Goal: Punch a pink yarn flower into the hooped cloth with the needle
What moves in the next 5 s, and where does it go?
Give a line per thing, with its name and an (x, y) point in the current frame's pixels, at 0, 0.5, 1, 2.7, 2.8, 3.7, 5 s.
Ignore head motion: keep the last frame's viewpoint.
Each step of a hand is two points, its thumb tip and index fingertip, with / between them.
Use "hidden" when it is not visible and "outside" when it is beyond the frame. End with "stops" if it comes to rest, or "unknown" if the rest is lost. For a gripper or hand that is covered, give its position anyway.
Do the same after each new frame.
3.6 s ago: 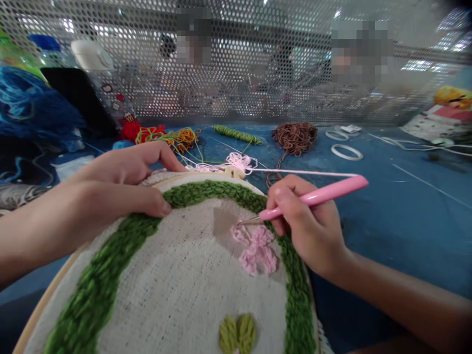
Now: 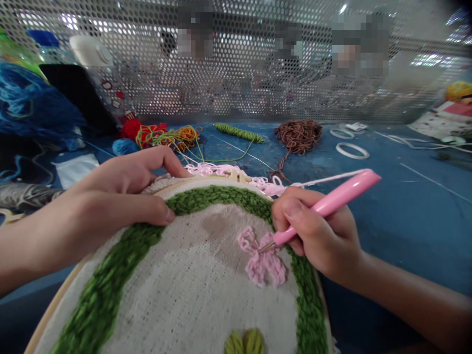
wooden embroidery hoop with cloth: (199, 290) (197, 288) hidden (197, 285) (197, 285) (196, 288) (215, 285)
pink punch needle: (324, 207) (323, 204) (288, 249) (297, 200) (294, 220) (299, 223) (283, 228)
right hand: (279, 204)/(289, 239) (287, 194)/(291, 232) (246, 247)/(255, 260) (266, 196)/(269, 219) (246, 230)/(250, 241) (251, 227)/(255, 242) (244, 239)/(246, 247)

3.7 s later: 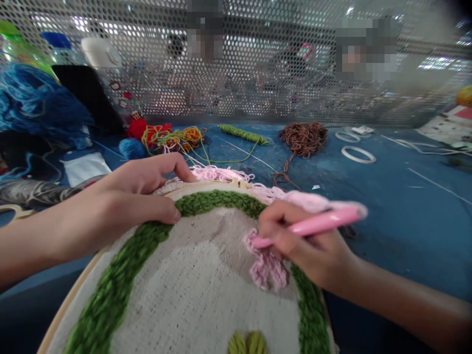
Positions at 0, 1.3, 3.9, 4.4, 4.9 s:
wooden embroidery hoop with cloth: (203, 290) (219, 287) hidden (209, 201) (207, 202)
pink punch needle: (308, 227) (291, 232) (250, 177) (262, 180) (272, 168)
loose pink yarn: (240, 180) (240, 180) (240, 180) (272, 172) (288, 156)
left hand: (190, 213)/(197, 196) (192, 212)/(193, 208) unknown
right hand: (258, 230)/(262, 245) (250, 242)/(252, 250) (226, 187)/(235, 203) (234, 184)/(239, 198) (249, 177)/(250, 185)

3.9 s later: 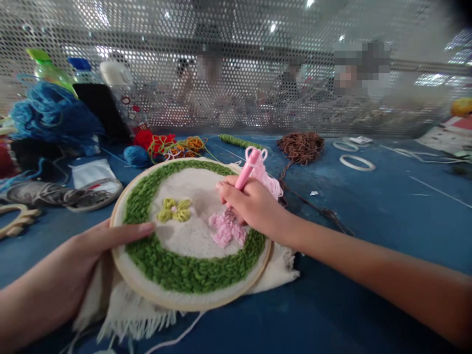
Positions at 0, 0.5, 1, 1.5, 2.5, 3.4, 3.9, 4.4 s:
pink punch needle: (243, 178) (254, 181) (264, 169) (253, 197) (255, 197) (265, 170) (253, 188) (265, 188)
loose pink yarn: (265, 180) (265, 174) (282, 159) (263, 180) (263, 180) (284, 162) (267, 174) (280, 177)
right hand: (219, 187)/(228, 204) (228, 185)/(233, 199) (243, 179)/(243, 186) (229, 197)/(233, 205) (227, 196)/(231, 206) (243, 176)/(244, 188) (227, 193)/(232, 204) (241, 188)/(239, 201)

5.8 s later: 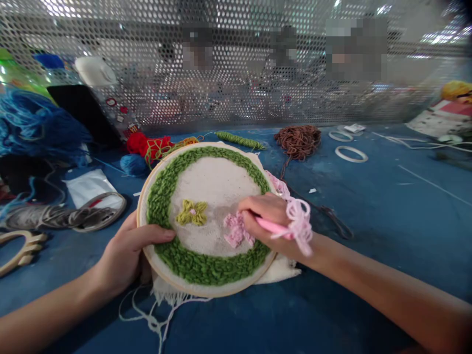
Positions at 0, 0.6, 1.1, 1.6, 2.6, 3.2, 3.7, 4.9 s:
pink punch needle: (271, 227) (287, 205) (274, 212) (300, 194) (297, 186) (273, 215) (296, 194) (309, 206)
loose pink yarn: (297, 218) (318, 204) (303, 208) (341, 194) (333, 184) (299, 209) (333, 196) (356, 206)
left hand: (178, 233)/(178, 194) (177, 234)/(182, 193) (175, 249)/(176, 193) (180, 236)/(181, 193) (175, 239)/(180, 196) (172, 244)/(172, 194) (182, 233)/(180, 194) (166, 249)/(169, 196)
right hand: (248, 211)/(245, 218) (262, 198)/(260, 209) (245, 207)/(245, 215) (275, 187)/(271, 202) (276, 183)/(272, 196) (244, 206)/(243, 215) (271, 190)/(271, 201) (279, 196)/(278, 213)

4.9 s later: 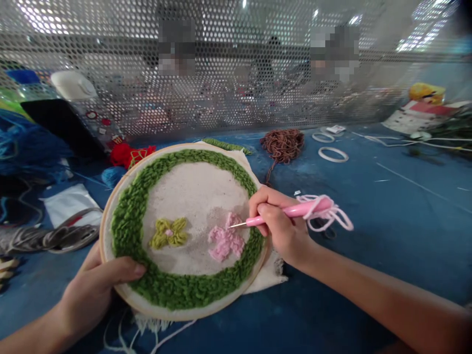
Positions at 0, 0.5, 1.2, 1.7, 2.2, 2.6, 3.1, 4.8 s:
pink punch needle: (284, 213) (259, 241) (253, 244) (267, 234) (284, 206) (258, 227) (283, 196) (251, 217)
loose pink yarn: (324, 212) (284, 234) (277, 242) (291, 233) (320, 202) (280, 224) (321, 190) (275, 216)
right hand: (257, 205)/(256, 222) (230, 231)/(228, 236) (232, 226)/(228, 235) (238, 221)/(236, 231) (259, 200)/(258, 216) (233, 221)/(238, 231) (262, 193)/(263, 208) (227, 215)/(225, 215)

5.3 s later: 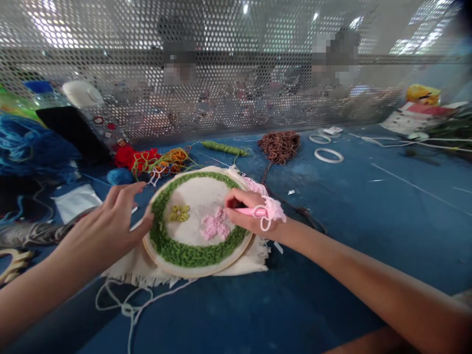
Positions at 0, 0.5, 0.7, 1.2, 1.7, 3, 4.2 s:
pink punch needle: (246, 211) (247, 199) (245, 197) (236, 190) (233, 185) (238, 186) (221, 180)
loose pink yarn: (269, 207) (275, 195) (295, 173) (265, 174) (257, 191) (267, 189) (263, 185)
left hand: (155, 210)/(149, 189) (238, 210)/(236, 209) (236, 208)/(230, 213) (234, 204)/(226, 209) (232, 204)/(227, 208) (235, 203)/(228, 209) (227, 196)/(224, 201)
right hand: (231, 214)/(229, 214) (239, 201)/(236, 196) (264, 163)/(264, 185) (307, 141)/(306, 153) (240, 193)/(230, 173) (243, 189)/(243, 184) (316, 176)/(312, 165)

